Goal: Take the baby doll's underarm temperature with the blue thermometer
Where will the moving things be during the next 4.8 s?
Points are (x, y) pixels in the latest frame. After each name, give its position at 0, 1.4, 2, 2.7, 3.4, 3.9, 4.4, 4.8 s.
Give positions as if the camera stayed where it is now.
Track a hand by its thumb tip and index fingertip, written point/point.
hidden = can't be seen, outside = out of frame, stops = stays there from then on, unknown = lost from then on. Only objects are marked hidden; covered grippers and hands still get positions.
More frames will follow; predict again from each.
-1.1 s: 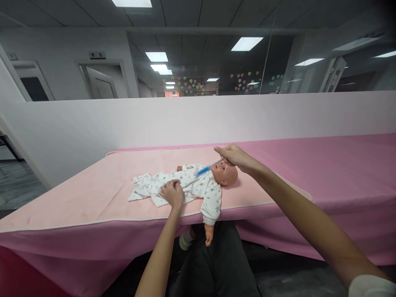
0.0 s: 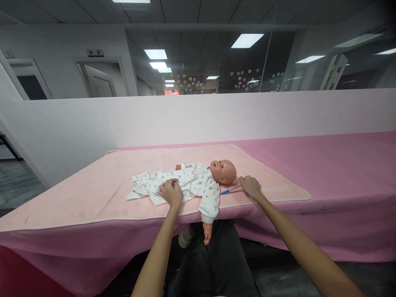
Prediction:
left hand: (175, 183)/(178, 182) (184, 182)/(186, 178) (197, 185)/(201, 176) (197, 186)/(200, 180) (196, 185)/(199, 178) (197, 180)/(197, 177) stops
right hand: (243, 179)/(244, 184) (207, 179)/(206, 170) (211, 178)/(207, 176) (213, 176)/(209, 174) (213, 177)/(207, 175) (211, 177)/(206, 175) (212, 176)/(210, 175) (212, 178)/(206, 175)

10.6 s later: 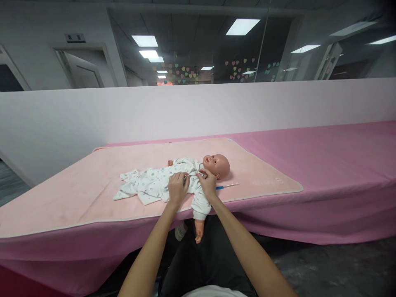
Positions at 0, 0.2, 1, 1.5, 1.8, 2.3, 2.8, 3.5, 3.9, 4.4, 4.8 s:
right hand: (198, 173)/(198, 172) (198, 173)/(198, 172) (200, 173)/(196, 171) (202, 172)/(197, 171) (203, 172)/(199, 170) (193, 179)/(190, 172) (194, 175)/(192, 176) stops

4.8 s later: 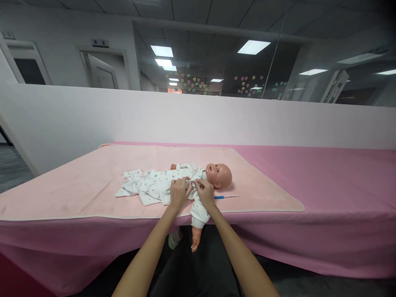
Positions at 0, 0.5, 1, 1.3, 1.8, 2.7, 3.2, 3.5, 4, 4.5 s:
left hand: (190, 183)/(190, 180) (190, 183)/(190, 179) (178, 185)/(180, 182) (177, 189)/(179, 186) (177, 189)/(177, 188) (179, 187)/(180, 184) stops
right hand: (196, 182)/(193, 182) (196, 182)/(193, 182) (199, 182)/(196, 182) (196, 183)/(190, 178) (182, 188)/(178, 186) (183, 185)/(179, 184) stops

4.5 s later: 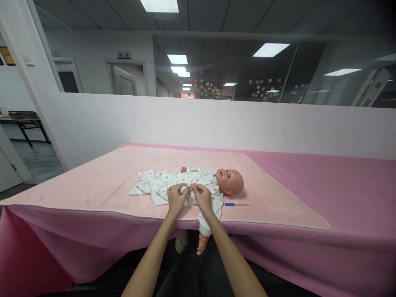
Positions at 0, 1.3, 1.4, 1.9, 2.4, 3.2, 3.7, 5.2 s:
blue-tipped thermometer: (237, 205) (237, 205) (237, 205) (237, 205) (237, 205) (235, 204) (211, 171) hidden
white patterned baby shirt: (194, 186) (194, 186) (194, 186) (193, 188) (192, 187) (195, 187) (192, 177) (192, 186)
left hand: (188, 188)/(189, 187) (187, 188)/(187, 187) (185, 186)/(185, 186) (178, 185)/(179, 187) (171, 188)/(173, 184) (200, 182)/(199, 183) (200, 151)/(194, 157) (202, 171)/(204, 167)
right hand: (193, 186)/(190, 185) (194, 185)/(193, 185) (196, 185)/(195, 184) (212, 187)/(212, 182) (216, 190)/(220, 181) (247, 205)/(242, 205) (220, 175)/(215, 173) (218, 174)/(217, 176)

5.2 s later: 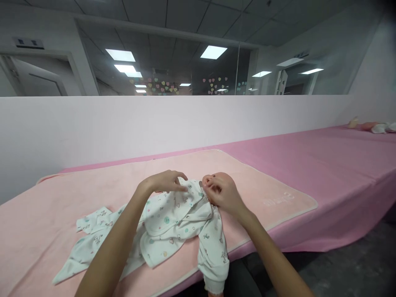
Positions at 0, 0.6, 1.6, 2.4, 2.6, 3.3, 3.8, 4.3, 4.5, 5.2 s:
left hand: (187, 190)/(187, 182) (180, 184)/(174, 192) (178, 186)/(171, 192) (175, 189)/(171, 194) stops
right hand: (208, 188)/(208, 191) (221, 169)/(215, 175) (229, 166)/(222, 169) (231, 173)/(229, 177) (229, 169)/(226, 172) (235, 169)/(232, 167) (225, 173)/(221, 176) (229, 169)/(225, 169) (222, 173)/(216, 176) (228, 171)/(225, 172)

